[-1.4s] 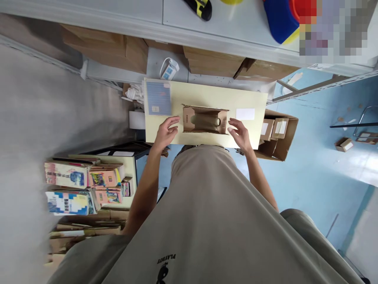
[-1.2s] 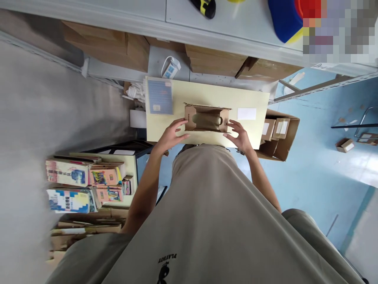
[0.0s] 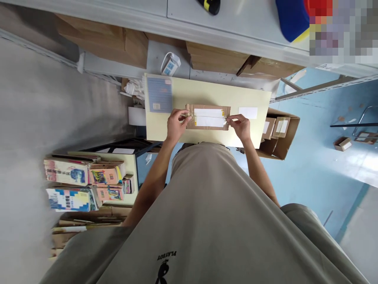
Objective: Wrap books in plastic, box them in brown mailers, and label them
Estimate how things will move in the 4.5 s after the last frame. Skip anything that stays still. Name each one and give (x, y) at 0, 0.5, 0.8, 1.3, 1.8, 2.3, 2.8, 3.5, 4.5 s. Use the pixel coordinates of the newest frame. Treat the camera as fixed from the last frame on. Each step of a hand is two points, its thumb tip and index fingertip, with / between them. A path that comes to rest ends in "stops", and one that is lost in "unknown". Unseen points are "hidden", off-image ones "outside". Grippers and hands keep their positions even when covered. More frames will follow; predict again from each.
blue and orange tape dispenser: (300, 14) (300, 14) (300, 14) (300, 14) (300, 14) outside (234, 99) (204, 124) (208, 107)
left hand: (189, 117)/(189, 113) (191, 115)/(190, 113) (197, 116)/(198, 112) (196, 114)/(197, 112) (198, 98)/(198, 90) (272, 30)/(282, 20) (219, 118)/(214, 114) (182, 119)/(187, 111) (185, 101)/(185, 110)
right hand: (226, 116)/(227, 119) (227, 118)/(231, 119) (229, 117)/(233, 119) (226, 117)/(229, 120) (245, 105)/(243, 102) (283, 16)/(292, 6) (225, 108)/(228, 102) (196, 135)/(207, 126) (195, 110)/(219, 113)

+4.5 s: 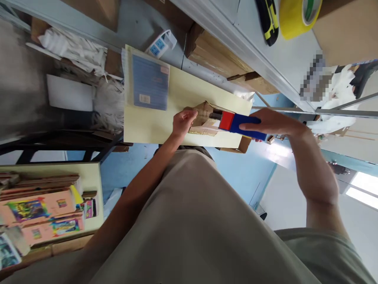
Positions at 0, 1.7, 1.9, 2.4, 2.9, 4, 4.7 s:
small brown cardboard box: (207, 120) (214, 123) (214, 125) (212, 126) (213, 127) (216, 130) (217, 131)
blue and orange tape dispenser: (242, 125) (225, 118) (225, 121) (232, 131) (228, 128) (250, 141) (262, 131)
left hand: (200, 107)/(194, 115) (218, 124)/(214, 106) (211, 128)/(210, 112) (203, 130)/(207, 120) (208, 125)/(202, 117) (205, 120)/(203, 120) (202, 124)/(201, 125)
right hand: (235, 129)/(248, 131) (213, 119)/(230, 117) (214, 123)/(229, 119) (222, 131)/(232, 130) (221, 130)/(228, 128) (244, 141)/(248, 143) unknown

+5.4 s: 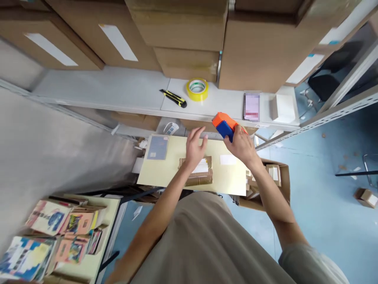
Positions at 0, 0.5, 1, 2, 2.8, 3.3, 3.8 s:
small brown cardboard box: (197, 170) (197, 170) (196, 169) (194, 151) (191, 151) (190, 156) (192, 160)
blue and orange tape dispenser: (226, 127) (224, 99) (227, 103) stops
left hand: (203, 135)/(206, 127) (211, 126)/(217, 115) (184, 165)/(182, 170) (178, 167)/(181, 163) (177, 154)/(176, 155) (186, 160)/(184, 154) (186, 172)/(185, 175)
right hand: (227, 136)/(232, 131) (223, 106)/(223, 102) (207, 154)/(214, 151) (210, 166)/(209, 165) (204, 158)/(211, 155) (204, 156)/(211, 156) (213, 154)/(213, 162)

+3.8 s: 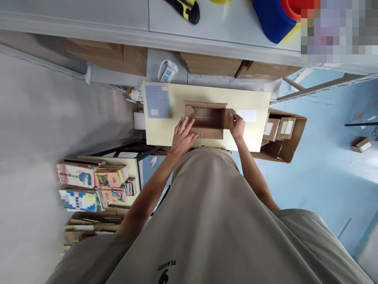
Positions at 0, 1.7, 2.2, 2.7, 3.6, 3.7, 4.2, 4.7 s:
blue plastic-wrapped book: (157, 101) (159, 102) (157, 102) (130, 102) (208, 113) (209, 118) (210, 121) (208, 124)
left hand: (200, 134)/(198, 137) (155, 109)/(150, 104) (156, 106)/(154, 103) unknown
right hand: (230, 111)/(229, 121) (157, 117)/(160, 110) unknown

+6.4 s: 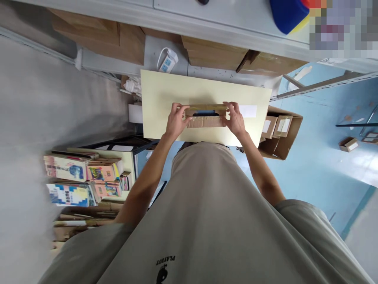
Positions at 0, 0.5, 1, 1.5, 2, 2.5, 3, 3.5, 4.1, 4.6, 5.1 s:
blue and orange tape dispenser: (294, 13) (294, 13) (294, 13) (294, 13) outside (212, 111) (206, 122) (204, 133) (203, 125) (191, 118) (190, 119)
left hand: (192, 116)/(189, 107) (190, 115)/(192, 110) (189, 113)/(192, 111) (216, 46)/(228, 41) (248, 28)/(255, 32) (207, 125)/(202, 124) (192, 119)/(195, 115) (192, 123)/(192, 127) (180, 113)/(179, 120) (189, 112)/(187, 118) (190, 117)/(187, 113)
right hand: (223, 117)/(221, 104) (223, 117)/(221, 114) (221, 117)/(219, 117) (279, 28)/(279, 14) (272, 14)/(287, 3) (204, 121)/(211, 118) (203, 131)/(208, 125) (199, 141)/(209, 135) (191, 128)/(215, 128) (178, 119)/(199, 123) (176, 120)/(198, 122)

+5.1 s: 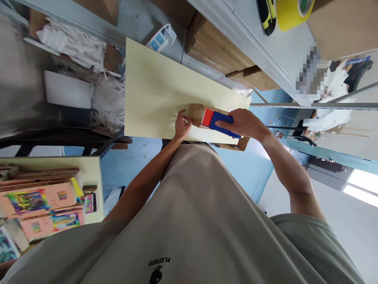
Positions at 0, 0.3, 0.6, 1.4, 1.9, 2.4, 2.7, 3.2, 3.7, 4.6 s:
small brown cardboard box: (207, 117) (207, 118) (209, 116) (210, 119) (211, 118) (211, 118) (211, 119) (232, 124) (232, 124) (219, 118)
blue and orange tape dispenser: (221, 123) (216, 125) (221, 122) (220, 121) (234, 126) (232, 124) (227, 122) (241, 113) (254, 93) (284, 46)
left hand: (195, 116)/(189, 111) (206, 126)/(206, 112) (204, 121)/(202, 113) (197, 115)/(192, 111) (194, 113)/(192, 114) (196, 113)/(194, 115) (196, 113)/(193, 115) (241, 113)/(241, 105) (301, 82)/(320, 68) (210, 116)/(201, 116)
right hand: (213, 124)/(227, 127) (206, 127)/(219, 125) (213, 125)/(223, 120) (221, 123)/(225, 119) (236, 127)/(239, 128) (234, 125)/(236, 123) (229, 125)/(230, 125) (254, 120)/(252, 118) unknown

